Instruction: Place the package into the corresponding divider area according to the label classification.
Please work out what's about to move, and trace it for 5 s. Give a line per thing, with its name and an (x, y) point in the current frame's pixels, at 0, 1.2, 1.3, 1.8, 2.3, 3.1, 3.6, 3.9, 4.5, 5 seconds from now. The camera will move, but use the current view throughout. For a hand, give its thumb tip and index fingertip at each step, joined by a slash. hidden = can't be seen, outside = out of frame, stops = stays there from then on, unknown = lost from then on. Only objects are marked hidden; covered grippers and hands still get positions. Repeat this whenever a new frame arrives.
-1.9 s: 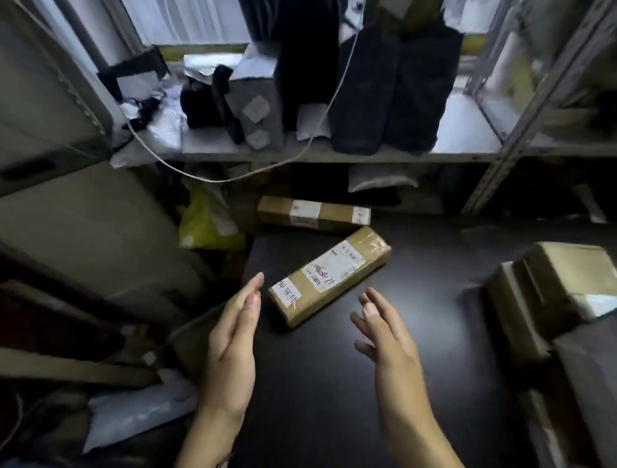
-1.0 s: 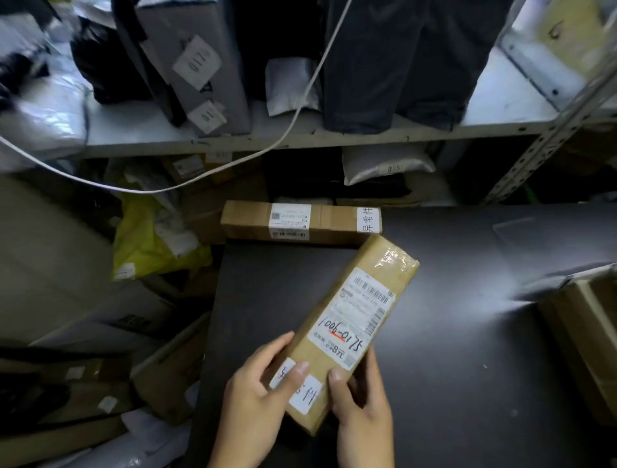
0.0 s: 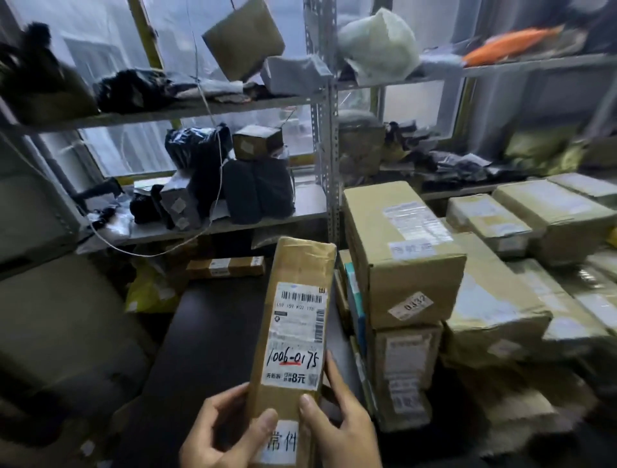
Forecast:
wide long cardboard box marked 1006-0175: (294, 355) outside outside outside outside outside outside outside outside outside
left hand: (285, 431)/(265, 403) outside/(601, 197) outside outside outside outside outside outside outside/(602, 198) (189, 232)/(192, 211)
right hand: (292, 391)/(322, 343) outside outside outside outside outside outside outside outside (230, 233)/(221, 210)

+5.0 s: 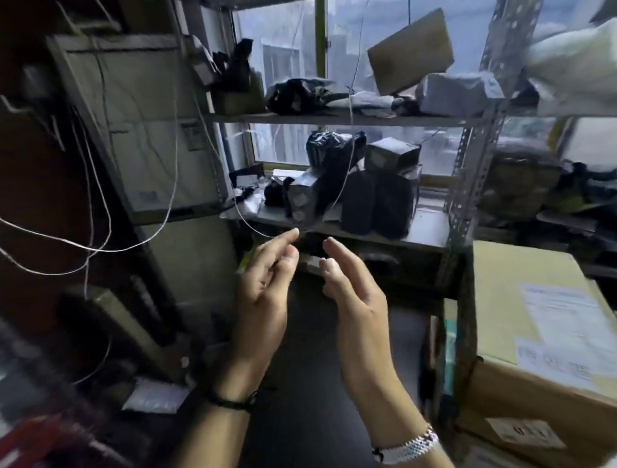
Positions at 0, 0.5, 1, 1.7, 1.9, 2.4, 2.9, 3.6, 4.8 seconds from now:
slim long cardboard box with white labels: (308, 262) (308, 262) (320, 261) (317, 269) (319, 266) (362, 220) (513, 136) outside outside
left hand: (292, 251)/(301, 231) (301, 258)/(305, 252) (315, 253)/(317, 247) (314, 275)/(323, 259) (312, 268)/(328, 252) (350, 221)/(347, 188) (465, 171)/(473, 128) outside outside
right hand: (327, 264)/(327, 238) (344, 267)/(348, 263) (348, 269)/(358, 270) (355, 280)/(354, 277) (351, 269)/(354, 270) (355, 271)/(371, 248) (466, 257)/(533, 178) outside outside

